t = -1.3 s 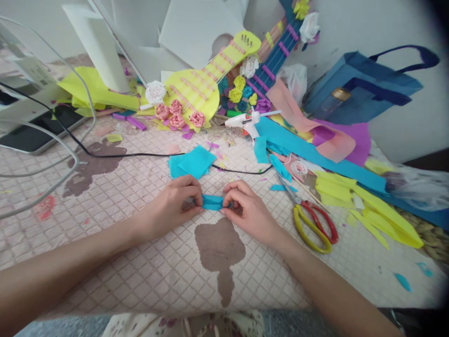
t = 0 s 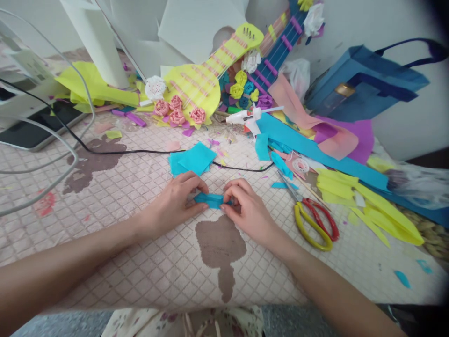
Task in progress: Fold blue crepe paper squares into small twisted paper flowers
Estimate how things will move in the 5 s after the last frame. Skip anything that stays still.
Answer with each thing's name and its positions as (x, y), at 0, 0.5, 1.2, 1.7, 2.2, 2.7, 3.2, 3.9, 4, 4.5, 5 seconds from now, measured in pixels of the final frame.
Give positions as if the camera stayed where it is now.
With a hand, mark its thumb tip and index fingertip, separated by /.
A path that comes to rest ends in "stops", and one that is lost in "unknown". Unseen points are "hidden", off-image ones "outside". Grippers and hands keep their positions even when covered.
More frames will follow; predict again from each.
left hand: (205, 203)/(204, 197) (205, 201)/(202, 206) (201, 200)/(208, 200) (208, 201)/(207, 199) (201, 198)/(209, 198) (204, 202)/(210, 198) (205, 204)/(210, 204) (206, 194)/(204, 198) (205, 192)/(203, 197) (203, 190)/(201, 195) (202, 190)/(204, 191)
right hand: (226, 206)/(227, 206) (226, 205)/(226, 207) (227, 207)/(223, 200) (219, 203)/(222, 202) (219, 212)/(217, 211) (221, 210)/(219, 211) (223, 210)/(219, 210) (226, 198)/(226, 205) (226, 197)/(228, 203) (226, 196)/(229, 202) (226, 198)/(226, 199)

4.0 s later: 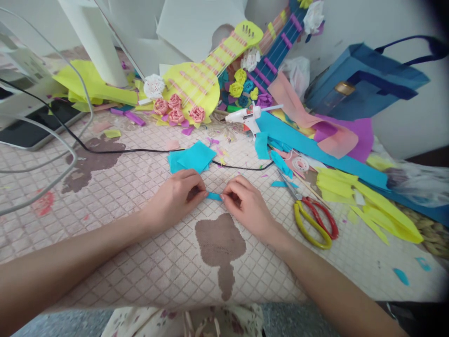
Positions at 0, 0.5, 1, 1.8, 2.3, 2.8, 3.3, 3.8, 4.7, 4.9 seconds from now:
folded blue crepe paper strip: (214, 197) (213, 197) (213, 195) (207, 194) (209, 193) (210, 193) (214, 187) (204, 189) (212, 184) (212, 184)
left hand: (204, 191)/(202, 196) (202, 189)/(200, 194) (201, 189)/(203, 190) (216, 198)/(212, 201) (214, 196)/(211, 198) (213, 195)/(216, 197) (212, 182)/(214, 189) (217, 195)/(209, 196) (207, 178)/(205, 184) (205, 178)/(204, 185)
right hand: (226, 196)/(227, 202) (225, 194)/(228, 201) (226, 197)/(225, 198) (219, 202)/(220, 196) (218, 198)/(220, 201) (221, 194)/(221, 199) (224, 191)/(226, 196) (216, 196)/(218, 197) (222, 189)/(226, 196) (224, 188)/(225, 195)

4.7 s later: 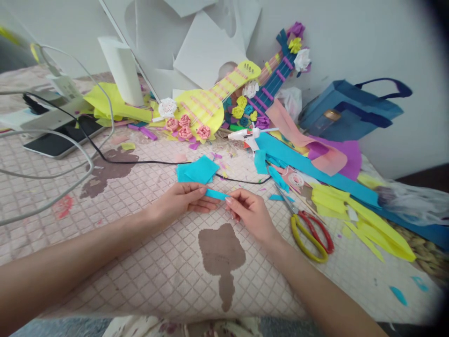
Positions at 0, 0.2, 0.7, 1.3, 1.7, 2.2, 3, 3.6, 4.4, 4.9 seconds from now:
folded blue crepe paper strip: (216, 195) (216, 195) (216, 195) (224, 197) (266, 198) (291, 191) (284, 189) hidden hidden hidden
left hand: (213, 189)/(210, 195) (211, 189)/(210, 196) (212, 189)/(214, 195) (218, 197)/(212, 201) (258, 198)/(255, 203) (284, 191)/(282, 193) (274, 194)/(274, 190) (250, 199)/(252, 198) (181, 165)/(182, 164) (197, 178)/(200, 181)
right hand: (226, 200)/(228, 207) (227, 199)/(228, 206) (227, 197)/(229, 207) (239, 198)/(237, 204) (308, 224)/(307, 220) (305, 231)/(307, 217) (309, 233)/(319, 225) (275, 213)/(273, 208) (213, 213)/(213, 213) (213, 212)/(213, 212)

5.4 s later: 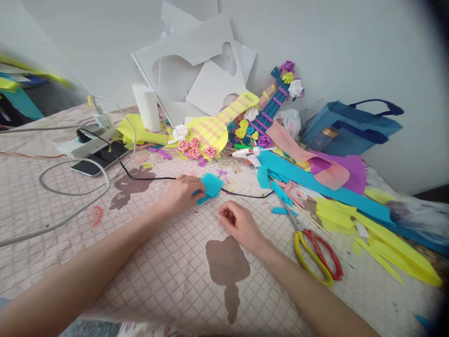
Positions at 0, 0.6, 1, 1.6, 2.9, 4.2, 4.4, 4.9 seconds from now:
blue crepe paper square: (210, 187) (221, 200) (227, 212) (228, 217) stops
left hand: (206, 193)/(204, 195) (216, 211)/(219, 214) (216, 222)/(218, 224) (217, 222)/(222, 227) (219, 224)/(223, 229) (224, 222)/(224, 226) stops
right hand: (222, 217)/(221, 216) (229, 217)/(223, 214) (242, 225)/(233, 216) (240, 228)/(238, 231) (243, 227)/(239, 230) (237, 228)/(238, 230) stops

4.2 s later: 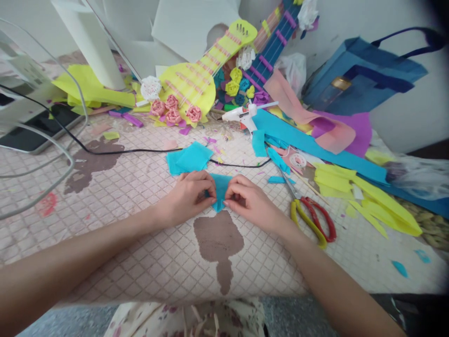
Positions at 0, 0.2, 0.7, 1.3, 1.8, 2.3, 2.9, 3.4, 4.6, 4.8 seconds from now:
right hand: (228, 202)/(229, 204) (227, 202)/(230, 204) (226, 201)/(229, 203) (226, 201)/(228, 204) (225, 201)/(228, 203) (225, 201)/(229, 203) (223, 204)/(224, 203) (225, 203)/(224, 204) (219, 204)/(224, 202) (225, 201)/(224, 203)

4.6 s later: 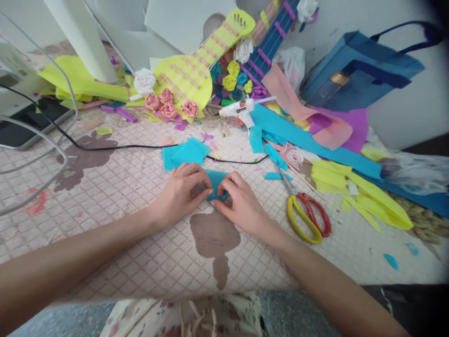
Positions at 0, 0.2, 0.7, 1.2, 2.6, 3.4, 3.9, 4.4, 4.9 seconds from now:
blue crepe paper square: (215, 184) (215, 186) (217, 185) (216, 184) (216, 190) (221, 169) (219, 193) (221, 187) (214, 201)
left hand: (211, 190)/(209, 191) (213, 193)/(209, 196) (217, 201)/(210, 196) (218, 200)/(207, 191) (207, 190)/(205, 185) (210, 182)/(205, 177) (212, 201)/(201, 201) (211, 192)/(204, 189) (208, 188)/(200, 191)
right hand: (215, 200)/(220, 198) (222, 197)/(221, 200) (230, 193)/(227, 190) (224, 179)/(227, 171) (226, 178)/(228, 178) (236, 166)/(240, 173) (225, 182)/(224, 173) (225, 176)/(229, 178) (221, 192)/(220, 181)

